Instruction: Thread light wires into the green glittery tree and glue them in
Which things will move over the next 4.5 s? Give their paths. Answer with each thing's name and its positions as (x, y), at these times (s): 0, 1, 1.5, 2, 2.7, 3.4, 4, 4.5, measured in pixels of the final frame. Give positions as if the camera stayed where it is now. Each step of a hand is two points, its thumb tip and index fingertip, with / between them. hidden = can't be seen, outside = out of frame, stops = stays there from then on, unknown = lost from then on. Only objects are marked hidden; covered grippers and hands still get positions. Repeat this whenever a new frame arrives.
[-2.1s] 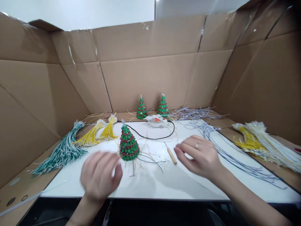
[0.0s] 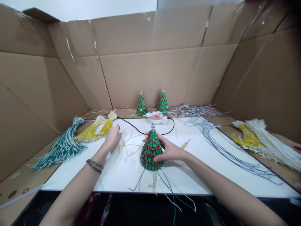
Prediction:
yellow and white light wire: hidden hidden (162, 124) (162, 125) (161, 129) (160, 134) (169, 127) (176, 142)
left hand: (119, 133)/(119, 130) (150, 131)/(147, 130) (138, 135)/(138, 135) (141, 135)/(142, 133) (149, 124)/(153, 120) (147, 145)/(153, 130) (156, 139)/(155, 139) (153, 134)/(152, 133)
right hand: (154, 163)/(146, 135) (154, 131)/(150, 129) (172, 119)/(172, 118) (172, 120)/(172, 119) (161, 127)/(158, 131) (166, 126)/(163, 133) (171, 118)/(166, 128) (153, 132)/(154, 134)

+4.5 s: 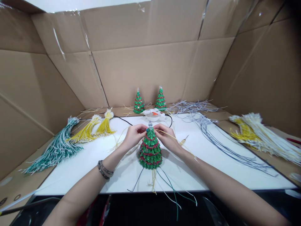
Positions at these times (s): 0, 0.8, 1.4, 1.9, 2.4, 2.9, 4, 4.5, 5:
green glittery tree with red garland: (150, 149) (149, 150) (147, 151) (145, 151) (147, 150) (147, 151) (141, 142) (137, 137) (141, 142)
yellow and white light wire: (175, 139) (194, 171) (165, 190) (151, 188) (162, 185) (156, 187) hidden hidden hidden
left hand: (151, 132)/(149, 132) (137, 125)/(147, 126) (139, 128)/(147, 131) (140, 132)/(147, 129) (151, 145)/(153, 134) (150, 141)/(149, 137) (133, 122)/(137, 124) (126, 121)/(135, 127) (128, 122)/(137, 122)
right hand: (151, 131)/(152, 132) (168, 144)/(165, 147) (156, 154)/(152, 157) (154, 154)/(152, 156) (152, 156)/(151, 155) (150, 156)/(149, 155) (151, 158)/(148, 161) (142, 154)/(135, 150) (141, 159)/(131, 143)

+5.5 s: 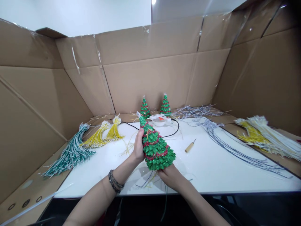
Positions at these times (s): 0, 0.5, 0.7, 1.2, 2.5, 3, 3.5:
green glittery tree with red garland: (155, 148) (155, 151) (154, 151) (154, 144) (186, 171) (196, 178) (176, 182)
left hand: (143, 127)/(150, 127) (144, 129)/(153, 129) (142, 130)/(152, 129) (145, 131)/(148, 126) (198, 180)/(186, 153) (212, 182)/(195, 158) (180, 168)/(175, 164)
right hand: (156, 165)/(145, 151) (160, 171)/(154, 175) (163, 175)/(156, 177) (168, 167)/(164, 169) unknown

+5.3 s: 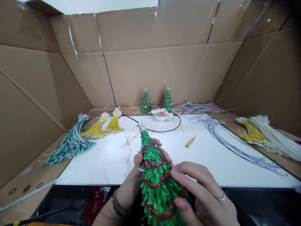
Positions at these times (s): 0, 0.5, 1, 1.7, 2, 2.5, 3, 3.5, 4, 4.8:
green glittery tree with red garland: (158, 182) (156, 184) (154, 185) (154, 165) (162, 145) (171, 111) (149, 117) (150, 125) stops

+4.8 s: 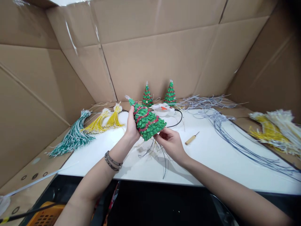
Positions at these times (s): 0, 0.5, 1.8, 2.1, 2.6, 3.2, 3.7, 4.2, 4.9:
green glittery tree with red garland: (146, 121) hidden (145, 122) (153, 130) (159, 133) (163, 133) (162, 133) (169, 130) (169, 131)
right hand: (153, 134)/(153, 137) (156, 134)/(159, 140) (161, 137)/(161, 141) (197, 140)/(183, 140) (171, 133)/(167, 130) (159, 139)/(160, 121) (159, 140)/(162, 122) (160, 137)/(173, 122) (159, 139)/(173, 123)

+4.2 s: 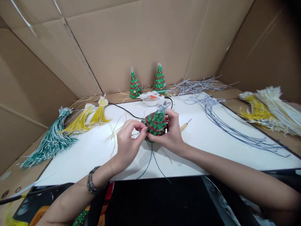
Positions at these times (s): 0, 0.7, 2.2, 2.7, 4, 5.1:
green glittery tree with red garland: (156, 123) (157, 124) (138, 130) (130, 129) stops
white hot glue gun: (152, 97) (152, 97) (150, 96) (156, 82) (164, 121) (164, 121)
left hand: (144, 127)/(144, 131) (146, 131)/(148, 131) (130, 117)/(141, 120) (117, 116)/(129, 115) (117, 118)/(123, 109) (118, 117)/(123, 110)
right hand: (147, 132)/(160, 114) (147, 134)/(160, 115) (148, 92)/(154, 96) (155, 90)/(157, 90) (149, 131)/(159, 134) (151, 132)/(160, 135)

